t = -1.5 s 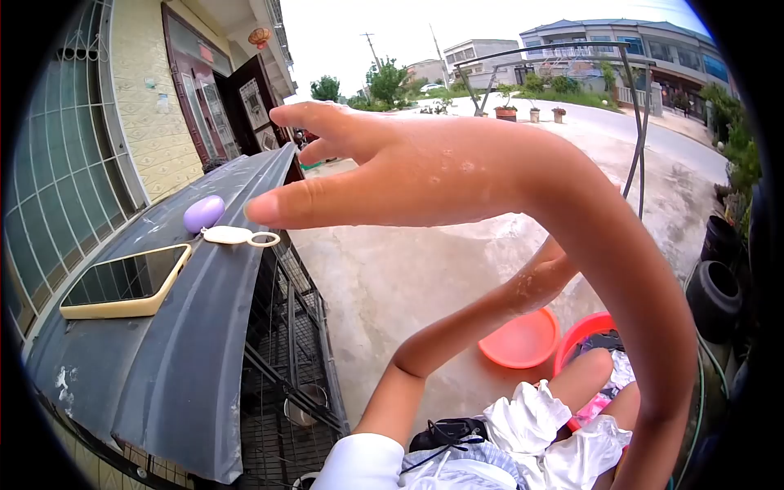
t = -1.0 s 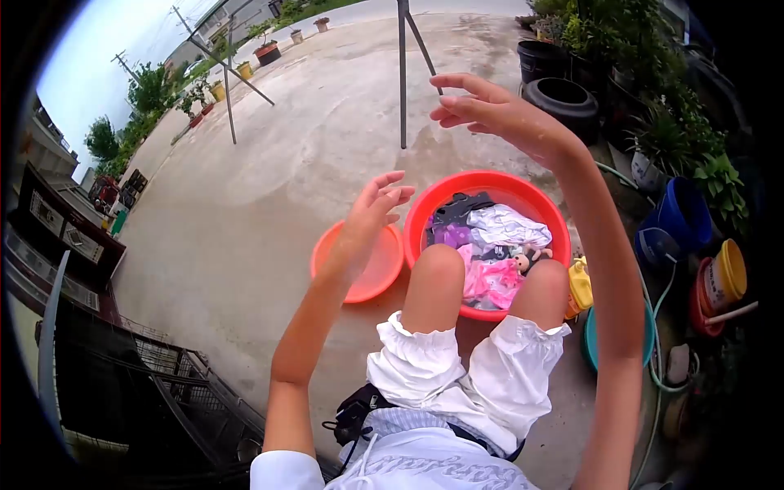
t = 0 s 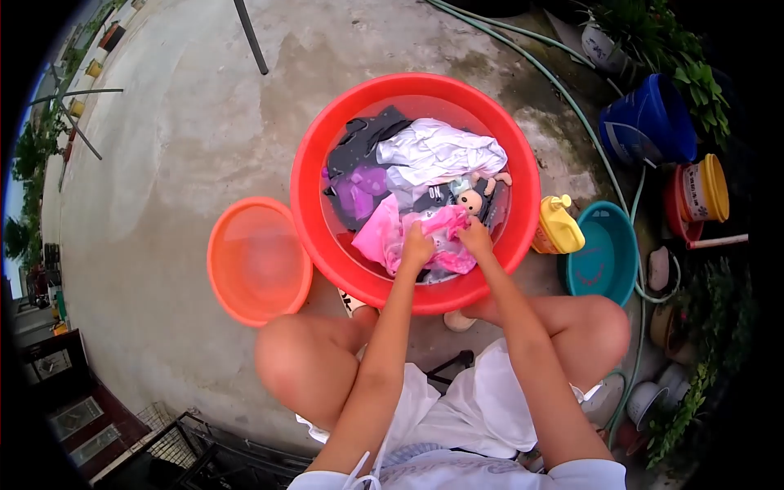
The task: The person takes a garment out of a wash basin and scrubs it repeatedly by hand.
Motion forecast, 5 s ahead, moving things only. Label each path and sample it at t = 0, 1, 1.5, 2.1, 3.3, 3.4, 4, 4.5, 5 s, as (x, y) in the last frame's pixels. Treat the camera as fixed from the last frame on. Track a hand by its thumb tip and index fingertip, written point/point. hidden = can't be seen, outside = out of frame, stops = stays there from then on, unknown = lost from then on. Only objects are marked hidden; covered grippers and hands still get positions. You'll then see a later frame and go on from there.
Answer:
pink floral garment: (423, 236) (435, 256) (408, 272) (412, 214) (423, 277) (422, 263) (385, 254) (403, 233) (417, 225)
left hand: (431, 236)/(422, 220) (428, 238)/(423, 222) (448, 195)/(441, 184) (388, 176)/(382, 129) (393, 121)/(395, 80) (382, 109)/(374, 60) (302, 79)/(356, 98) (351, 84)/(385, 112) (367, 76)/(406, 103)
right hand: (457, 229)/(466, 223) (467, 172)/(459, 178) (468, 212)/(470, 159) (460, 131)/(446, 122) (486, 124)/(464, 80) (503, 109)/(482, 63) (376, 160)/(397, 116) (398, 78)/(403, 115) (403, 74)/(414, 114)

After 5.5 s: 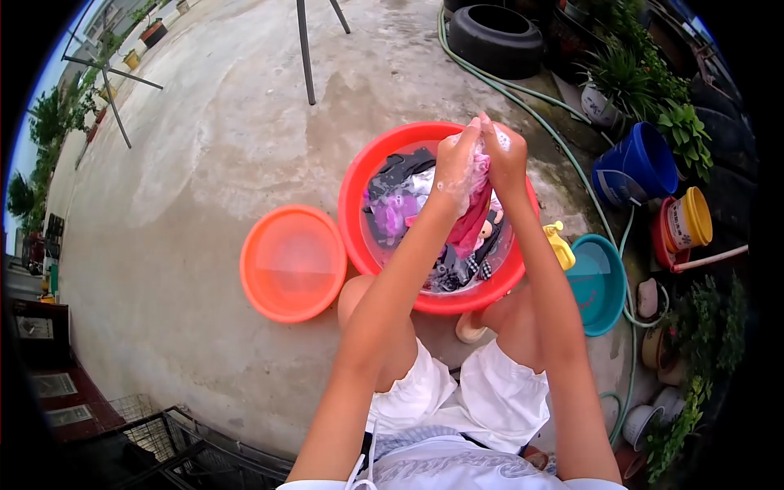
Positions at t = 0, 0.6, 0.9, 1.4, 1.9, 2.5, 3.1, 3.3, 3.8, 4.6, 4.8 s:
pink floral garment: (475, 196) (463, 186) (473, 181) (508, 167) (475, 175) (482, 219) (507, 182) (478, 224) (482, 216) (490, 202) (495, 197)
left hand: (476, 119)/(486, 136) (453, 95)/(459, 113) (464, 106)/(472, 116) (494, 117)/(496, 117) (450, 102)/(468, 123) (475, 127)/(484, 145) (506, 121)/(513, 140) (476, 111)/(478, 133) (470, 126)/(482, 141) (495, 133)/(500, 159) (502, 143)/(506, 162)
right hand: (485, 118)/(484, 141) (490, 146)/(463, 147) (502, 130)/(486, 123) (542, 107)/(527, 98) (462, 167)/(478, 170) (474, 150)/(482, 160) (513, 113)/(511, 135) (467, 160)/(486, 175) (487, 141)/(493, 161) (507, 115)/(504, 134) (517, 108)/(515, 138)

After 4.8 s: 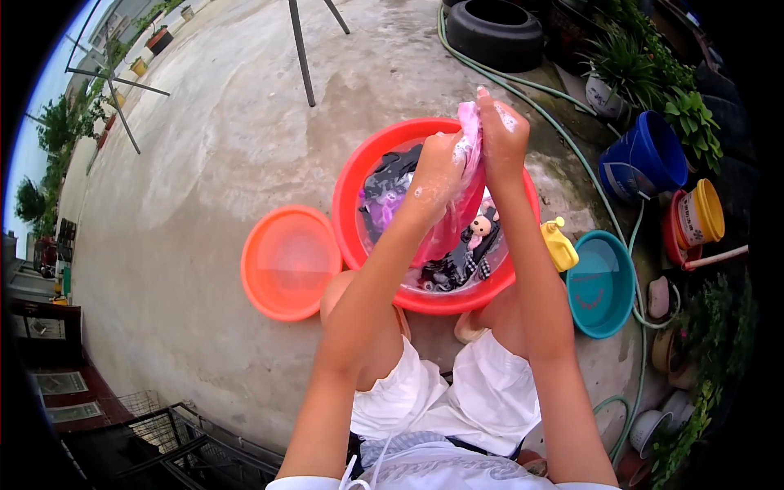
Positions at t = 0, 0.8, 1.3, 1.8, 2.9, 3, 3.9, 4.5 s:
pink floral garment: (466, 190) (461, 177) (424, 162) (439, 155) (428, 172) (436, 168) (528, 163) (480, 181)
left hand: (469, 132)/(478, 152) (454, 146)/(470, 135) (383, 107)/(415, 91) (403, 97)/(426, 100) (385, 134)/(393, 99) (392, 137)/(404, 106) (502, 185)/(502, 169) (406, 148)/(450, 122)
right hand: (484, 93)/(485, 125) (520, 97)/(502, 108) (485, 152)/(444, 133) (510, 113)/(495, 98) (495, 142)/(464, 128) (510, 131)/(484, 121) (601, 105)/(565, 78) (616, 130)/(534, 110)

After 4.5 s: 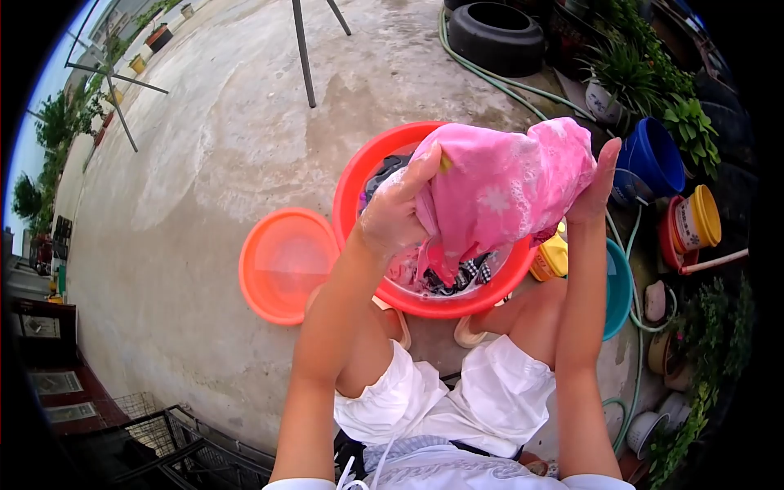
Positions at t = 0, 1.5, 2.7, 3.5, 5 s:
pink floral garment: (496, 190) (444, 175) (542, 184) (475, 200) (418, 206)
left hand: (428, 155)/(470, 130) (400, 121)/(424, 119) (543, 261)/(525, 270) (385, 131)/(427, 132) (428, 142)/(442, 155)
right hand: (625, 141)/(547, 120) (517, 142)/(486, 153) (589, 134)/(569, 139) (579, 137)/(532, 142) (387, 193)/(417, 197)

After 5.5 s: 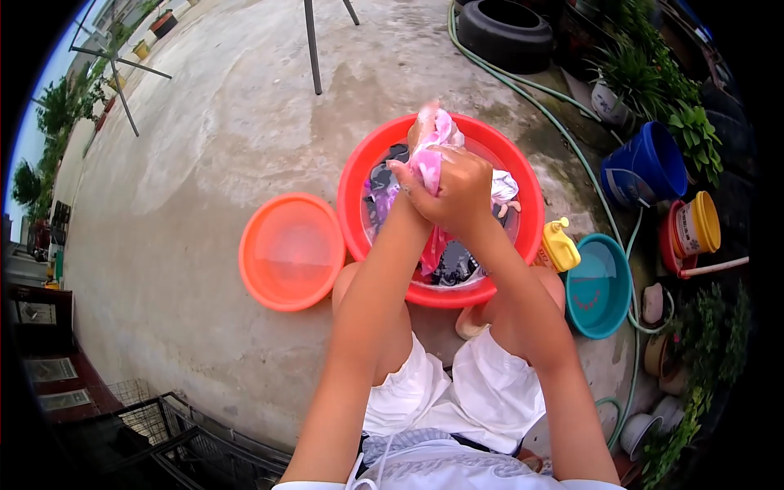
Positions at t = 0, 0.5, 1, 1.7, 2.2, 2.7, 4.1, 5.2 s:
pink floral garment: (429, 178) (446, 178) (480, 181) (469, 174) (485, 170) (465, 192) (493, 167) (446, 154)
left hand: (432, 102)/(434, 127) (430, 89)/(438, 106) (476, 112)/(487, 131) (462, 108)/(470, 117) (471, 109)/(480, 130) (444, 95)/(455, 115) (483, 106)/(495, 130) (422, 92)/(429, 103)
right hand: (408, 158)/(431, 171) (441, 105)/(445, 134) (483, 103)/(484, 132) (471, 104)/(465, 120) (484, 96)/(478, 117) (461, 115)/(465, 143) (492, 93)/(493, 119) (426, 133)/(442, 155)

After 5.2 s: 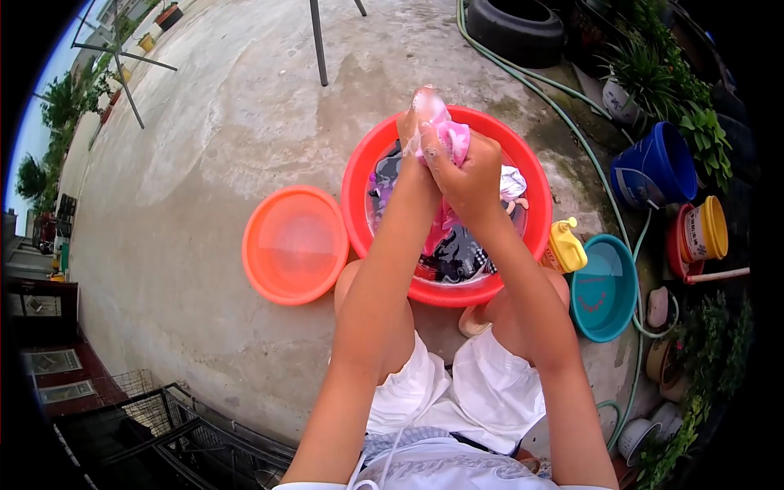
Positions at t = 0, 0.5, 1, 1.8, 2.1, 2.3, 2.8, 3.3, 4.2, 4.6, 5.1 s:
pink floral garment: (450, 153) (452, 178) (472, 169) (445, 180) (483, 169) (470, 173) (488, 170) (461, 182) (486, 175) (445, 195) (453, 183)
left hand: (426, 86)/(433, 99) (435, 88)/(444, 103) (454, 96)/(468, 99) (429, 83)/(432, 103) (463, 100)/(478, 112) (454, 96)/(470, 106) (472, 105)/(485, 115) (437, 97)/(456, 108) (465, 104)/(478, 118) (423, 88)/(426, 109) (432, 91)/(444, 108)
right hand: (428, 132)/(445, 155) (448, 111)/(454, 137) (472, 92)/(471, 119) (435, 118)/(440, 142) (484, 90)/(482, 118) (474, 93)/(472, 116) (485, 88)/(482, 115) (456, 103)/(461, 131) (484, 88)/(484, 118) (426, 122)/(440, 145) (448, 107)/(454, 133)

